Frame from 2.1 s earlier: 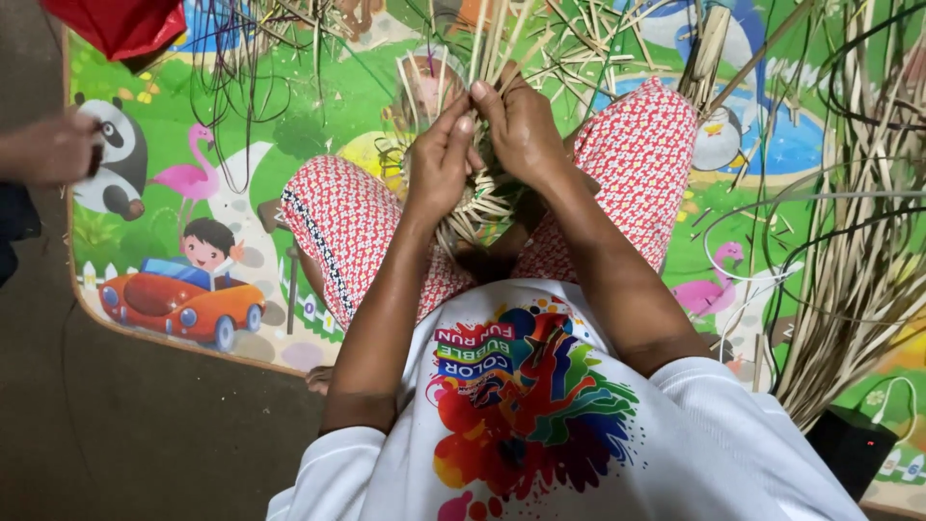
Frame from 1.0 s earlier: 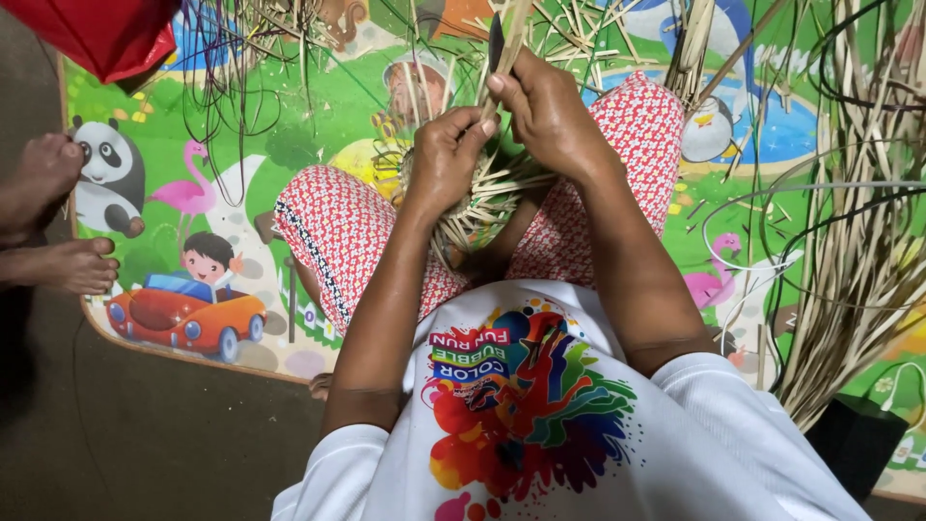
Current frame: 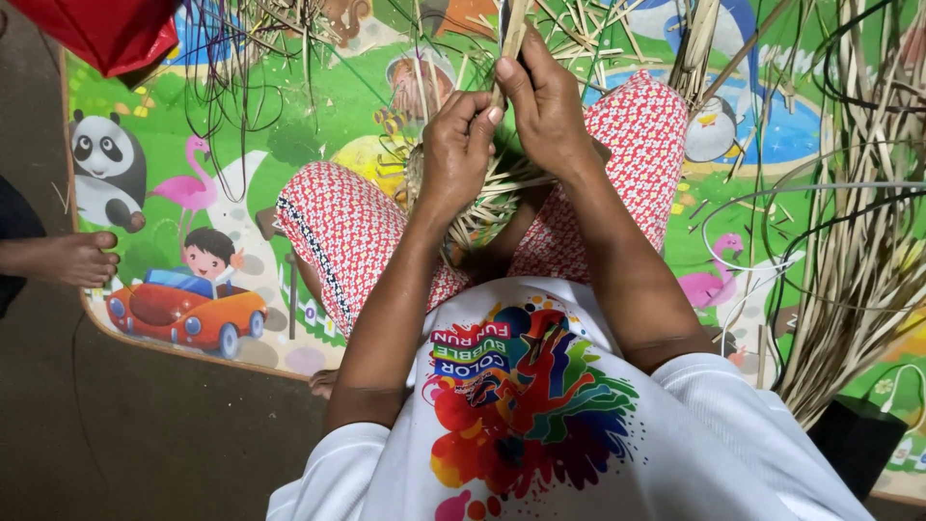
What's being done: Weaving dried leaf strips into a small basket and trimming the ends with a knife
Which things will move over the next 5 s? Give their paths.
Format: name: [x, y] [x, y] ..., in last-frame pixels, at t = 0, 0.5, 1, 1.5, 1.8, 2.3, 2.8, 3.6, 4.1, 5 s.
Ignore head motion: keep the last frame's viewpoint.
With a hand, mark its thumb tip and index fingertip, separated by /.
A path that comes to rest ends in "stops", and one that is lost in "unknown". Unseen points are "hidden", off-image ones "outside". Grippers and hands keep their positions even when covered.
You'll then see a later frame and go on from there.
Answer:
small woven leaf basket: [454, 188] [442, 178] [436, 177] [437, 173] [438, 176] [435, 174] [435, 176] [432, 174] [423, 170] [442, 165]
curved knife with wooden handle: [514, 58] [517, 61] [550, 95] [581, 128] [626, 102] [619, 137] [594, 165] [563, 163] [553, 164] [513, 129]
left hand: [495, 114]/[498, 105] [496, 115]/[499, 100] [485, 107]/[495, 92] [469, 96]/[470, 91] [472, 93]/[475, 84] [533, 152]/[545, 145] [544, 131]/[552, 133] [534, 134]/[541, 136] [513, 121]/[521, 119] [484, 177]/[469, 177]
right hand: [502, 62]/[500, 12] [506, 60]/[514, 11] [495, 94]/[491, 48] outside/[586, 18] outside [665, 47]/[633, 46] [629, 83]/[603, 94] [562, 89]/[539, 105] [543, 108]/[516, 95] [511, 46]/[489, 57]

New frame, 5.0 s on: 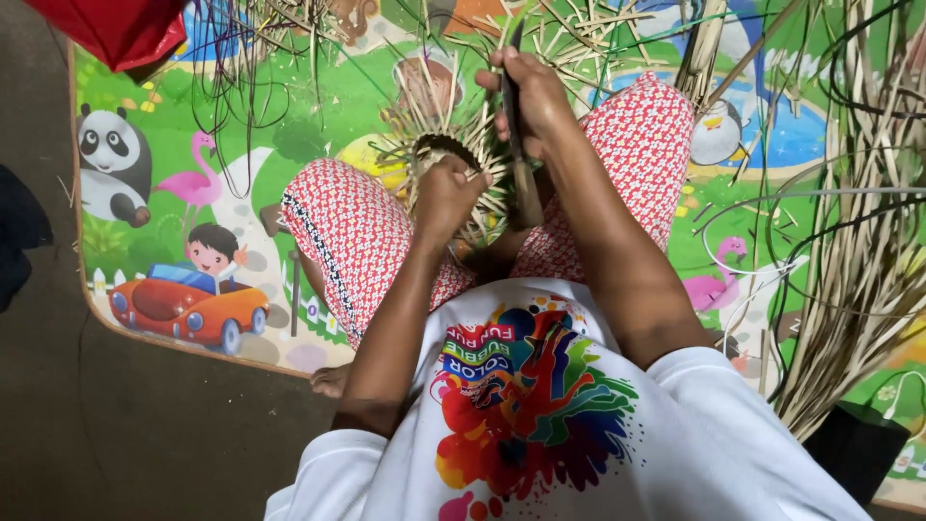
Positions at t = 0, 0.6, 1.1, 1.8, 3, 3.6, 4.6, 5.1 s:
small woven leaf basket: [444, 165] [446, 172] [460, 183] [459, 186] [465, 188] stops
curved knife with wooden handle: [515, 130] [515, 182] [512, 186] [508, 188] [533, 44] [520, 68] [520, 75] [543, 107]
left hand: [486, 178]/[471, 177] [463, 153]/[461, 141] [465, 119]/[462, 122] [499, 71]/[505, 71] [502, 85]/[507, 86] [498, 72]/[504, 75] [506, 82]/[516, 89] [504, 81]/[509, 75]
right hand: [514, 48]/[491, 58] [526, 85]/[509, 105] [521, 114]/[502, 134] [510, 130]/[492, 136] [527, 32]/[521, 60] [510, 58]/[495, 87] [515, 33]/[513, 72] [537, 45]/[536, 92]

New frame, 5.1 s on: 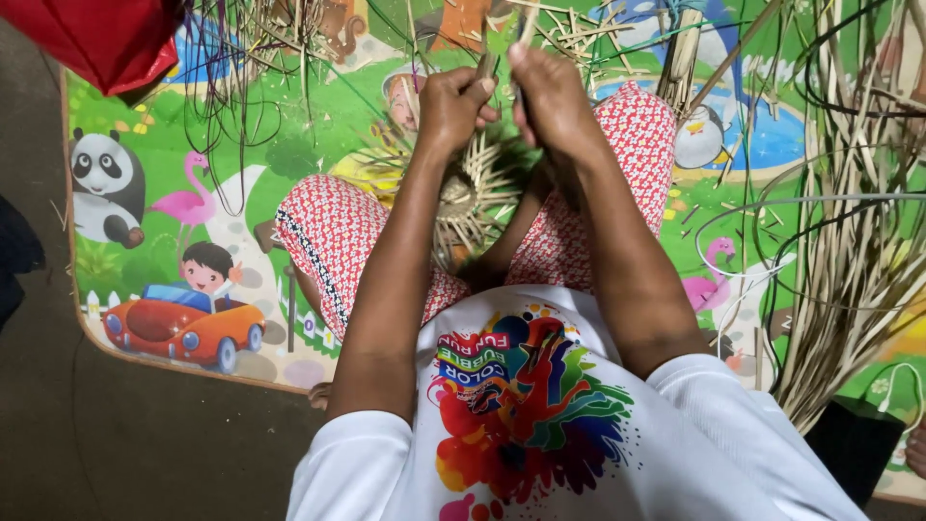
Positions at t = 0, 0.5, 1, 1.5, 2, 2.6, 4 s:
small woven leaf basket: [460, 192] [457, 192] [454, 188] [459, 182] [456, 184] [444, 178] [396, 117]
curved knife with wooden handle: [524, 109] [560, 71] [512, 114] [508, 79] [515, 79] [546, 118] [583, 134]
left hand: [487, 87]/[493, 82] [490, 91]/[494, 100] [466, 84]/[474, 77] [467, 82]/[470, 79] [472, 91]/[474, 90] [398, 68]/[388, 50] [407, 142]/[410, 159]
right hand: [515, 49]/[516, 94] [489, 36]/[505, 44] [476, 65]/[498, 111] [475, 50]/[485, 71] [476, 48]/[492, 78] [543, 8]/[544, 46] [645, 38]/[628, 51]

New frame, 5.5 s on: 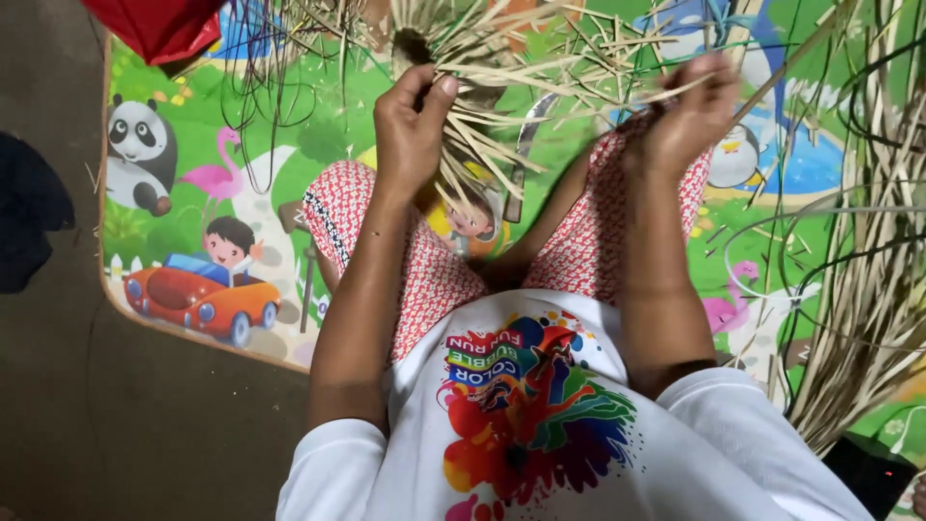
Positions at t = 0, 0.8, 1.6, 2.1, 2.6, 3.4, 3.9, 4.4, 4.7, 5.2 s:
small woven leaf basket: [441, 80] [479, 114] [494, 119] [513, 119] [460, 126] [410, 111] [365, 123] [360, 103] [378, 109] [403, 131]
curved knife with wooden handle: [525, 142] [525, 142] [525, 142] [525, 142] [525, 142] [525, 142] [533, 134] [551, 149] [489, 155] [506, 99]
left hand: [451, 84]/[451, 77] [478, 144]/[483, 121] [484, 139]/[485, 115] [482, 142]/[489, 121] [431, 127]/[429, 105] [375, 125]/[372, 105] [332, 140]/[334, 126] [349, 133]/[343, 118] [365, 136]/[360, 121] [396, 156]/[396, 145]
right hand: [697, 60]/[708, 57] [526, 168]/[528, 150] [584, 157]/[557, 143] [531, 176]/[518, 162] [677, 143]/[679, 147] [549, 123]/[556, 122] [531, 131]/[538, 111] [559, 103]/[553, 124] [486, 64]/[465, 95] [525, 22]/[504, 34]

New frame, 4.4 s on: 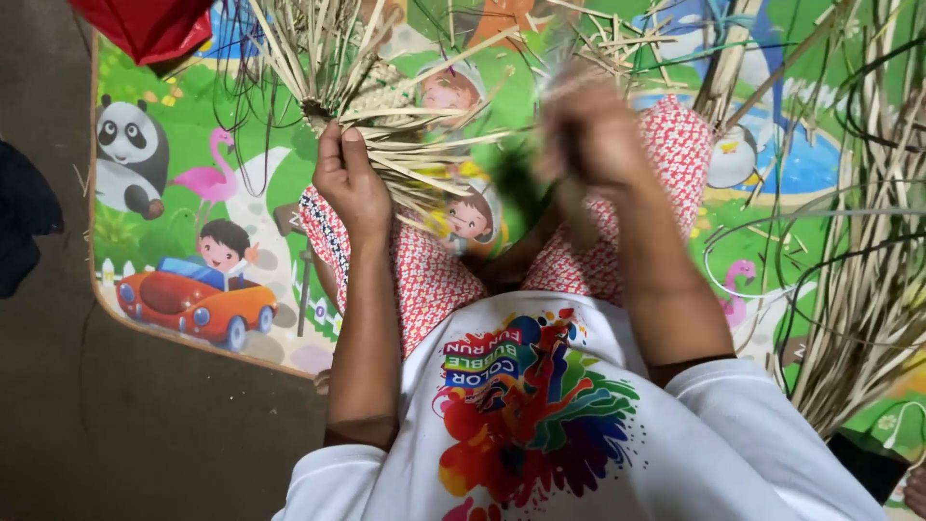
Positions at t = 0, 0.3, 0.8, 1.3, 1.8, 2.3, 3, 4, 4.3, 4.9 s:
small woven leaf basket: [362, 104] [380, 111] [405, 133] [395, 118] [344, 100] [357, 103] [360, 110] [291, 112] [294, 109] [305, 119]
curved knife with wooden handle: [561, 152] [492, 159] [511, 108] [495, 225] [581, 139] [498, 123] [500, 113] [544, 188] [499, 166] [457, 129]
left hand: [351, 134]/[344, 120] [367, 138]/[362, 123] [398, 157]/[398, 146] [375, 137]/[375, 116] [316, 136]/[313, 115] [326, 142]/[327, 124] [330, 153]/[346, 156] [238, 133]/[250, 135] [242, 140]/[254, 143] [263, 145]/[272, 147]
right hand: [562, 105]/[556, 125] [488, 66]/[467, 97] [528, 23]/[506, 35] [482, 124]/[474, 168] [631, 51]/[597, 92] [483, 63]/[471, 96] [498, 34]/[488, 61] [555, 94]/[554, 137] [519, 96]/[510, 116] [466, 44]/[455, 73]

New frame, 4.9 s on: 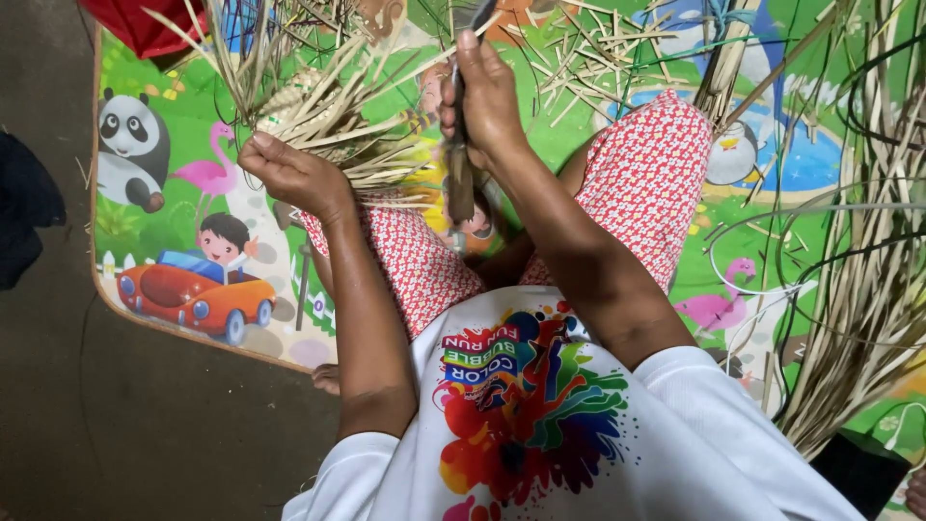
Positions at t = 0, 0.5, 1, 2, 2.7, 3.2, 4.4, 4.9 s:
small woven leaf basket: [301, 113] [312, 117] [256, 123] [453, 164] [631, 143] [844, 118] [667, 176] [662, 180]
curved knife with wooden handle: [459, 123] [471, 174] [525, 117] [581, 111] stops
left hand: [258, 140]/[267, 142] [268, 142]/[280, 148] [181, 158]/[209, 159] [406, 163]/[410, 140] [586, 176]/[590, 151] [746, 138]/[765, 95] [627, 180]/[618, 167] [624, 178]/[623, 164]
right hand: [466, 36]/[454, 67] [484, 40]/[467, 81] [525, 52]/[524, 68] [527, 106]/[533, 78] [681, 173]/[690, 168] [785, 170]/[816, 161] [653, 205]/[655, 210] [667, 177]/[675, 194]

